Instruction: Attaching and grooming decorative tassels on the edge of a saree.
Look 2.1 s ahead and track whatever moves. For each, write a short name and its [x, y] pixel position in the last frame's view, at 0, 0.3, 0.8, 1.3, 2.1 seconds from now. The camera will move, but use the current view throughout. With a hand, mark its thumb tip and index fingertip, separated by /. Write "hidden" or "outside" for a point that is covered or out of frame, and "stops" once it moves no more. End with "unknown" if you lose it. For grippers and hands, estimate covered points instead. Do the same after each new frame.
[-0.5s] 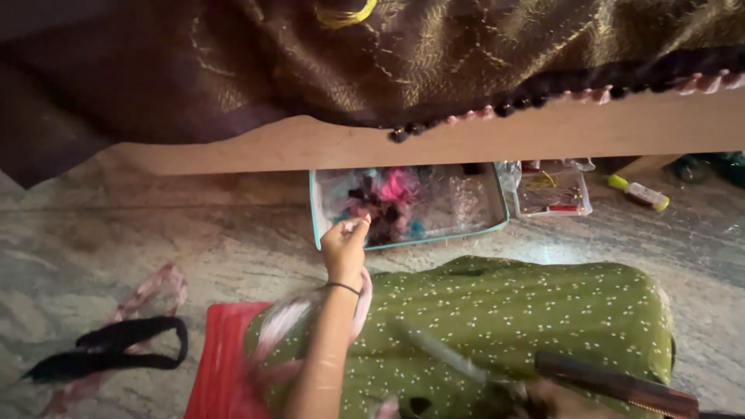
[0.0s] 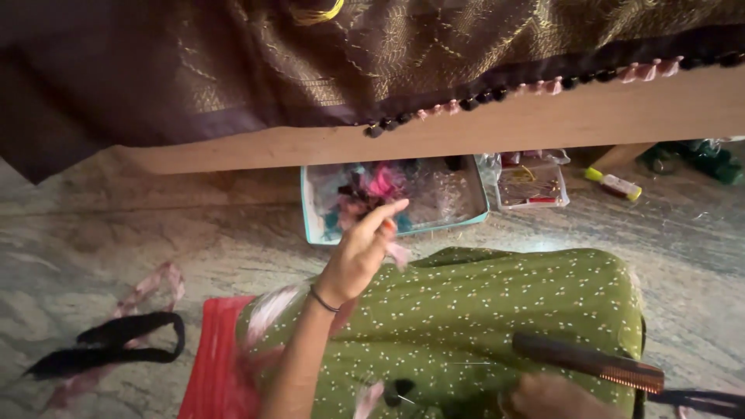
left hand: [400, 240]/[402, 201] [390, 226]/[405, 195] [378, 214]/[411, 196] [386, 216]/[403, 197] [393, 218]/[408, 204]

